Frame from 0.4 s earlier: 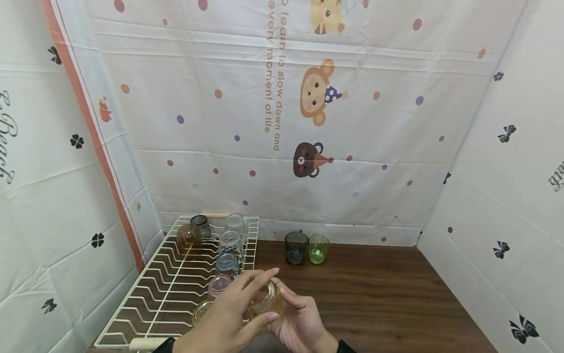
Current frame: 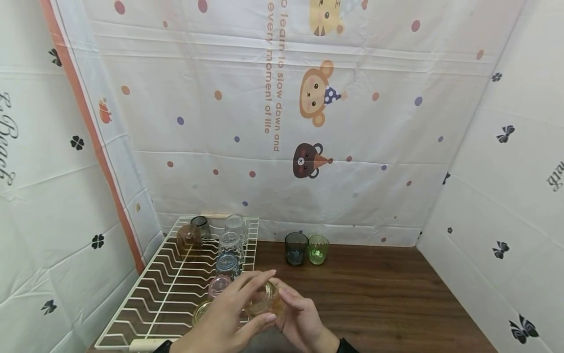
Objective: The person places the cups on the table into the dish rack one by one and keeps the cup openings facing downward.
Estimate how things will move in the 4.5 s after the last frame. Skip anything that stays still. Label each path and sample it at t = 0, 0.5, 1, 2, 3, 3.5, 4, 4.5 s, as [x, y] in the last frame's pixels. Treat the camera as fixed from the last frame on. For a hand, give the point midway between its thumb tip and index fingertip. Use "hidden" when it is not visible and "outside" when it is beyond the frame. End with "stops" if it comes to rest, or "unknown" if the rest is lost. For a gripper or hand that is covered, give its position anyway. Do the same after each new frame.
small yellow glass cup: [264, 301] [255, 297] [228, 275] [191, 249] [186, 258] stops
left hand: [278, 295] [269, 291] [237, 267] [196, 241] [188, 253] [181, 260] [180, 260] [179, 264]
right hand: [269, 289] [277, 272] [299, 247] [313, 246] [314, 249] [315, 250] [316, 253] [319, 255]

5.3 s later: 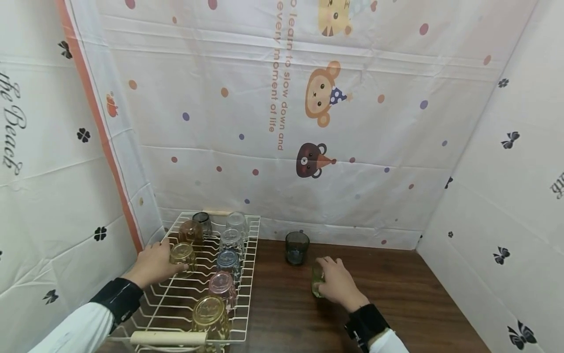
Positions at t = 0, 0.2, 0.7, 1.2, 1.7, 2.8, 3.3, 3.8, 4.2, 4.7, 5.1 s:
green glass cup: [319, 279] [316, 286] [302, 276] [299, 265] [295, 264] [279, 275] [278, 278] [273, 280] [263, 283] [240, 279] [223, 273]
left hand: [174, 257] [174, 255] [188, 258] [210, 275] [221, 279] [277, 272] [284, 272] [278, 273] [271, 278] [246, 271] [228, 266]
right hand: [317, 276] [315, 280] [310, 267] [310, 258] [306, 257] [288, 266] [284, 269] [277, 271] [274, 271] [288, 257] [294, 244]

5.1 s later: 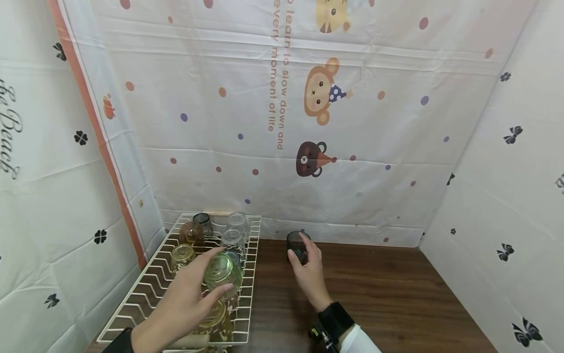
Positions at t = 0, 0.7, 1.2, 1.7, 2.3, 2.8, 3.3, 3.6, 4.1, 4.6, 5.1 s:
green glass cup: [223, 275] [184, 269] [175, 280] [177, 283] stops
large dark gray glass cup: [298, 246] [296, 244] [295, 244] [296, 249] [297, 256] [296, 261] [297, 261] [297, 261] [299, 258] stops
left hand: [228, 267] [186, 267] [175, 278] [175, 280] [177, 279] [177, 279] [177, 280] [177, 281] [177, 277] [169, 279] [171, 269]
right hand: [295, 243] [295, 240] [294, 240] [296, 244] [294, 251] [294, 253] [294, 254] [294, 254] [296, 251] [304, 255] [307, 257]

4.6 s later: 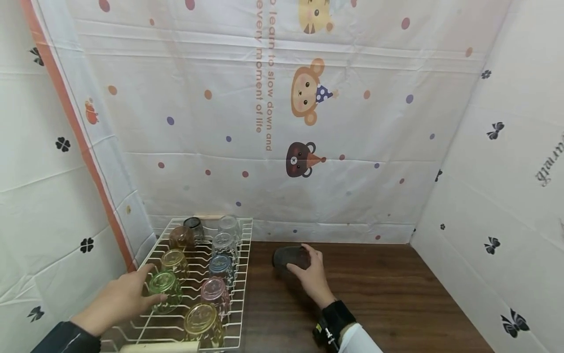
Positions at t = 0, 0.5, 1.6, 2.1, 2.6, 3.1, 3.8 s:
large dark gray glass cup: [291, 259] [287, 259] [251, 282] [248, 283] [231, 277] [175, 287] [146, 308]
left hand: [158, 285] [160, 275] [261, 276] [260, 277] [244, 271] [190, 277] [160, 294]
right hand: [296, 255] [298, 258] [258, 279] [255, 280] [263, 266] [299, 256] [326, 255]

